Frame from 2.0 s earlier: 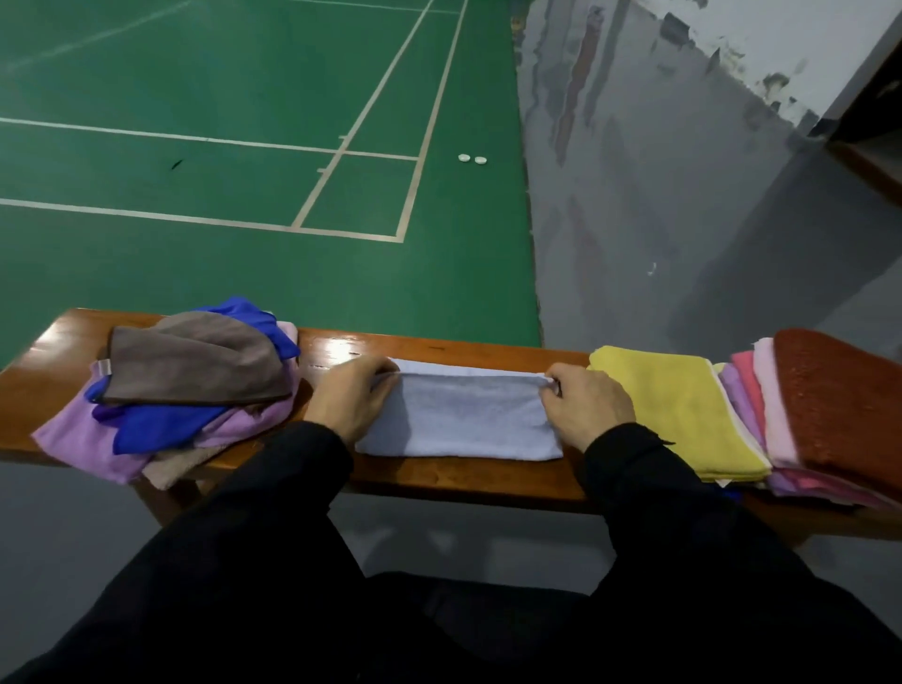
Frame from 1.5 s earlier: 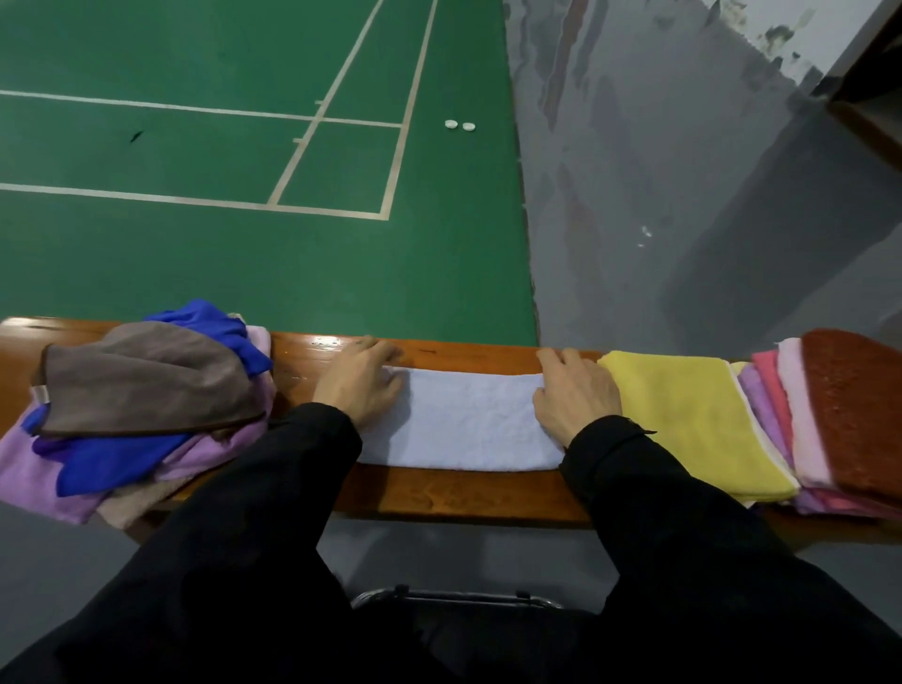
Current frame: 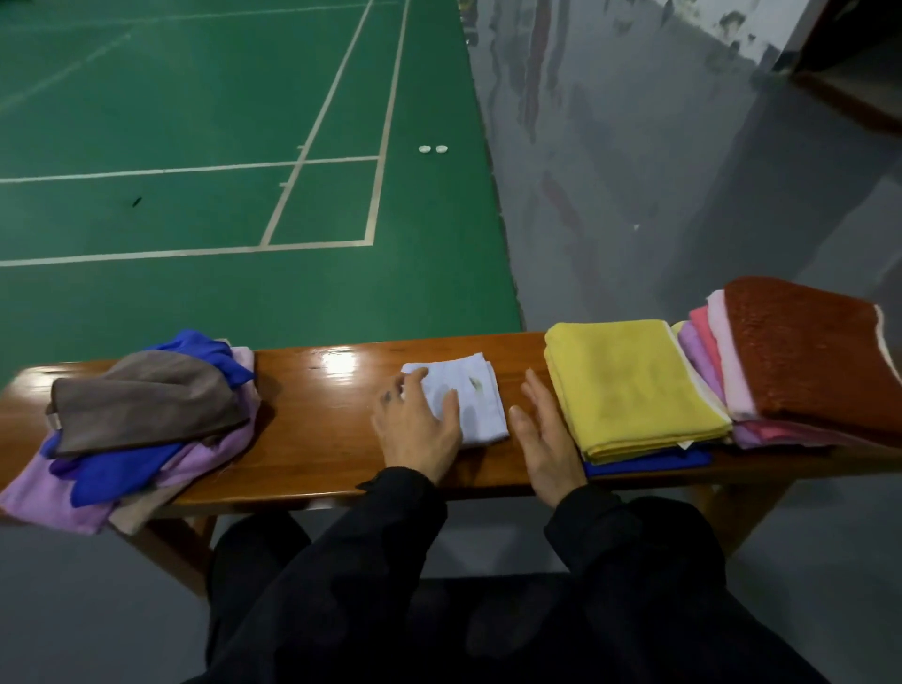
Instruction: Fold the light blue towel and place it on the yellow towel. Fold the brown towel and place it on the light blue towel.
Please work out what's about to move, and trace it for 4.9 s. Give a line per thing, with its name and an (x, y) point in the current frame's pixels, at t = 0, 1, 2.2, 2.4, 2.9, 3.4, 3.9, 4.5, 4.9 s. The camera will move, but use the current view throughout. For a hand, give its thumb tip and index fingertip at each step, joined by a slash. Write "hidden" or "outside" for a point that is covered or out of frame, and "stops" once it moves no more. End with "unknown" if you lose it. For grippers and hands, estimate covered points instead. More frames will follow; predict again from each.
light blue towel: (462, 395) (663, 391) stops
gray-brown towel: (145, 402) (145, 402) (98, 393) (185, 343) (371, 413) (361, 455) (400, 306) (404, 417) (409, 400)
left hand: (453, 390)/(422, 373) (619, 363)/(578, 333) (182, 392)/(179, 398) (99, 319)/(108, 336) (348, 288)/(381, 326) (409, 340)/(392, 346) (251, 247)/(268, 247) (337, 495)/(336, 497) (320, 391)/(323, 385)
right hand: (511, 408)/(524, 373) (824, 374)/(819, 341) (386, 415)/(380, 419) (339, 387)/(331, 361) (420, 357)/(391, 308) (434, 368)/(399, 310) (504, 188)/(494, 178) (509, 456)/(509, 458) (484, 356)/(483, 355)

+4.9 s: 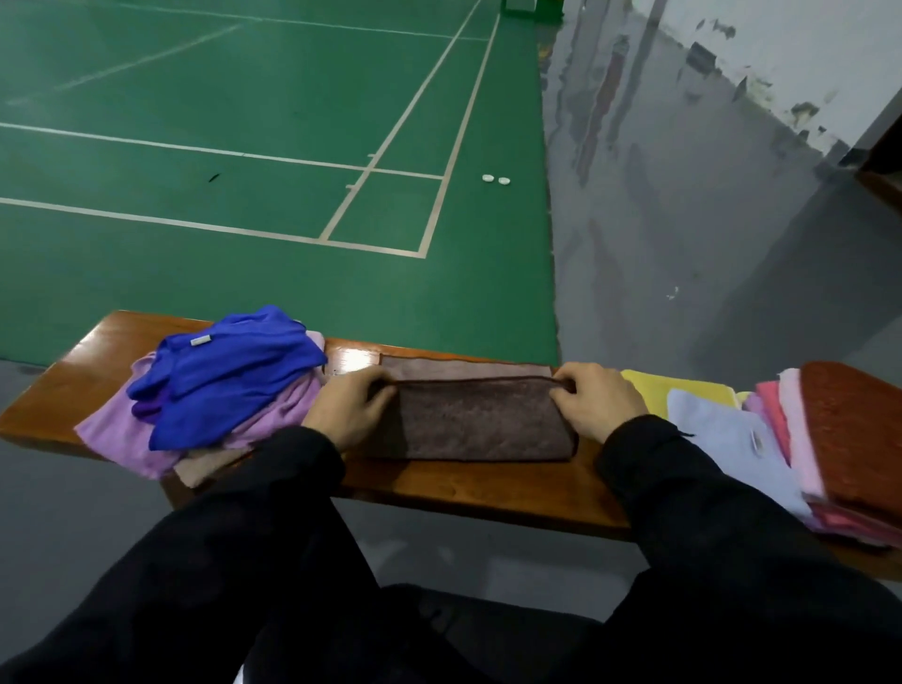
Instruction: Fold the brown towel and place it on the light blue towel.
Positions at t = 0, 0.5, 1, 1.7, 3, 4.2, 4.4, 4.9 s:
gray-brown towel: (469, 413) (465, 399) (466, 396) (468, 405) (505, 457) (587, 441) (667, 398) (767, 443)
left hand: (393, 387)/(395, 382) (394, 357)/(399, 356) (398, 358)/(397, 350) (409, 414)/(398, 410) (514, 447)/(474, 448) (624, 430)/(620, 412) (684, 384)/(692, 366) (627, 420)/(630, 423)
right hand: (554, 385)/(550, 385) (547, 366)/(548, 369) (539, 361)/(551, 365) (469, 431)/(480, 393) (545, 505)/(532, 455) (608, 431)/(562, 416) (719, 397)/(738, 368) (680, 422)/(666, 414)

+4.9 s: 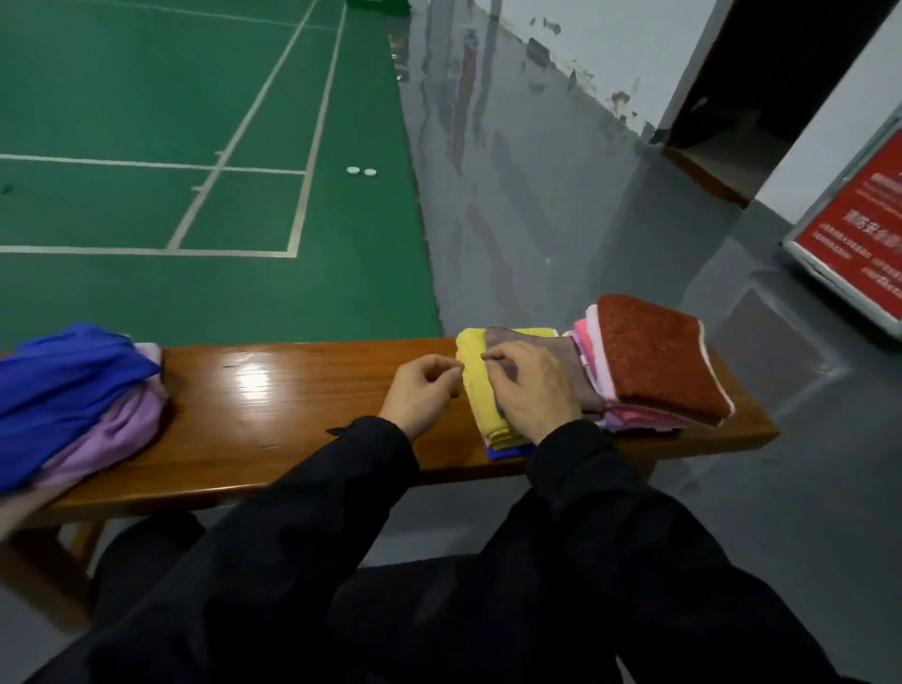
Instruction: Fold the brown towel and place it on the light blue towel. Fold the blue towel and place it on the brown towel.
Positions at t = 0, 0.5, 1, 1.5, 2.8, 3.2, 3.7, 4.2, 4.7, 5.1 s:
gray-brown towel: (561, 364) (501, 374) stops
blue towel: (59, 398) (13, 390) (29, 384) (160, 379) (356, 460) (340, 457) (300, 440) (295, 429) (300, 399) (271, 389)
left hand: (456, 370)/(461, 371) (25, 408)/(9, 366) (34, 379)/(17, 372) (224, 211)/(195, 210) (315, 440)/(384, 434) (286, 387)/(342, 401) (221, 425)/(230, 416) (200, 374)/(199, 368) (162, 370)/(181, 359) (97, 355)/(109, 350)
right hand: (494, 361)/(486, 357) (310, 424)/(301, 424) (331, 422)/(322, 425) (188, 382)/(228, 260) (385, 330)/(347, 347) (416, 391)/(382, 406) (400, 390)/(395, 392) (429, 359)/(417, 343) (455, 312)/(443, 319) (478, 298)/(470, 291)

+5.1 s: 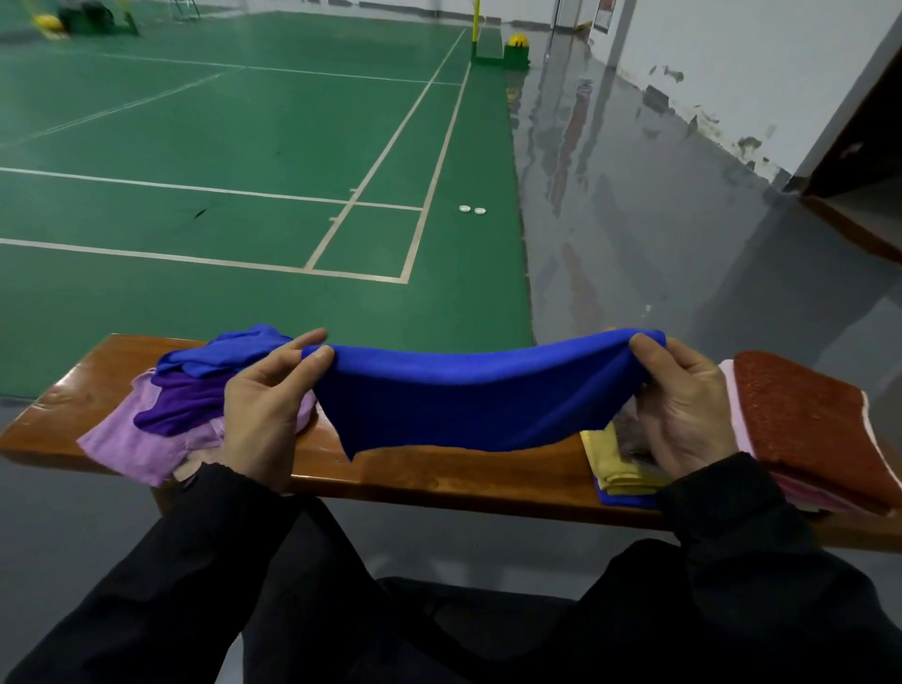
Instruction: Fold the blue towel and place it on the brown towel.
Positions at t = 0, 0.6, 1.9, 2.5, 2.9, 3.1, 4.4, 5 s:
blue towel: (476, 398) (440, 425) (441, 412) (447, 428) (446, 434) (456, 430) (497, 440) (488, 435)
left hand: (323, 351)/(328, 349) (371, 409)/(343, 378) (325, 384)/(333, 370) (359, 427)/(354, 397) (360, 433)/(332, 409) (383, 406)/(372, 381) (470, 388)/(465, 387) (437, 384)/(448, 385)
right hand: (637, 341)/(627, 333) (528, 415)/(548, 377) (556, 369)/(539, 363) (541, 412)/(536, 404) (530, 438)/(545, 423) (516, 422)/(543, 401) (541, 397)/(544, 372) (518, 375)/(521, 369)

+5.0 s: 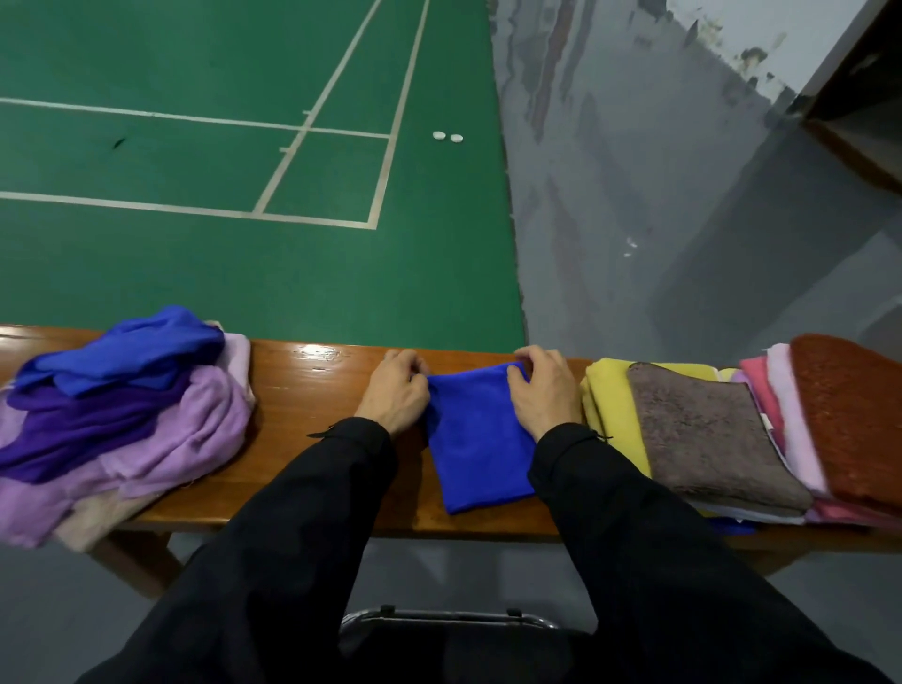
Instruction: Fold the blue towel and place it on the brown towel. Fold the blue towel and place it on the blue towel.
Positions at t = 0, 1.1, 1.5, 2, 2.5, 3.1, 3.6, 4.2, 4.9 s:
blue towel: (479, 434) (484, 449) (621, 402) (819, 288) (700, 418) (706, 431) stops
blue towel: (127, 351) (127, 351) (127, 351) (127, 351) (127, 351) (127, 351) (139, 352) (312, 357) (511, 434)
left hand: (414, 380)/(427, 381) (489, 439)/(515, 343) (576, 365)/(560, 369) (746, 284)/(781, 268) (702, 529)/(707, 475) (407, 401)/(415, 420) (119, 377)/(130, 371) (263, 253)/(284, 265) (592, 364)/(578, 272)
right hand: (516, 363)/(519, 355) (532, 407)/(522, 360) (711, 357)/(700, 326) outside (780, 494)/(746, 473) (412, 421)/(404, 432) (401, 454)/(391, 463) (320, 404)/(365, 282) (584, 234)/(541, 244)

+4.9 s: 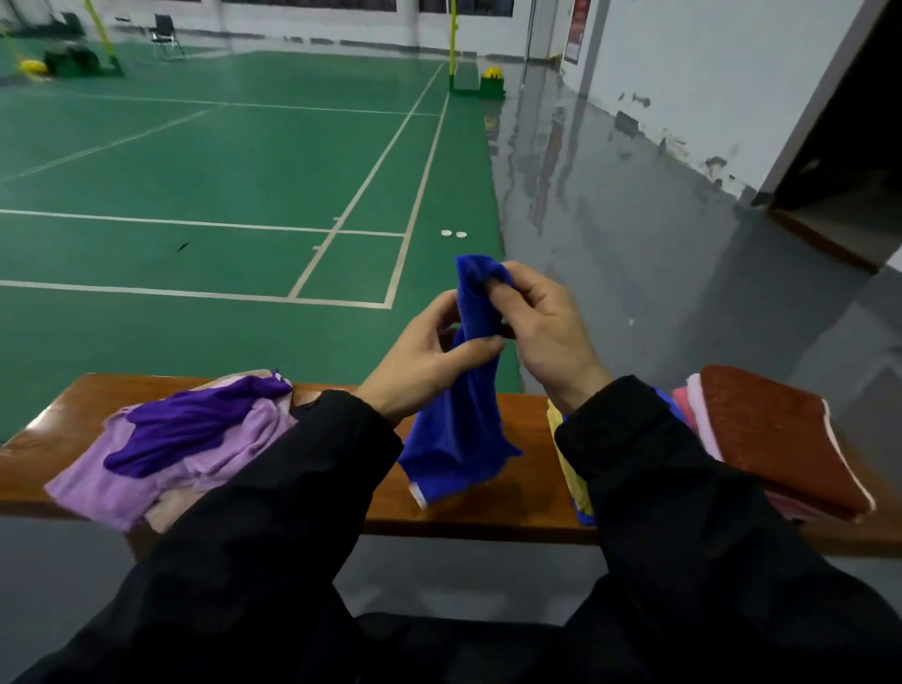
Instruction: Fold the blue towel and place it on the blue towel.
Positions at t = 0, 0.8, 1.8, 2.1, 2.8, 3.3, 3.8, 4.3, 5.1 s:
blue towel: (462, 395) (484, 401) (459, 452) (452, 431) (467, 408) (457, 424) (428, 437) (438, 466) (439, 436)
left hand: (498, 346)/(495, 304) (493, 289)/(511, 325) (398, 344)/(422, 376) (367, 386)/(379, 398) (314, 343)/(327, 358) (343, 400)/(342, 374) (357, 459)/(348, 439) (335, 500)/(335, 494) (338, 368)/(338, 372)
right hand: (491, 282)/(471, 288) (477, 302)/(499, 304) (541, 401)/(512, 407) (549, 376)/(520, 390) (599, 360)/(586, 351) (537, 375)/(538, 359) (472, 456)/(472, 434) (492, 522)/(490, 496) (510, 357)/(509, 362)

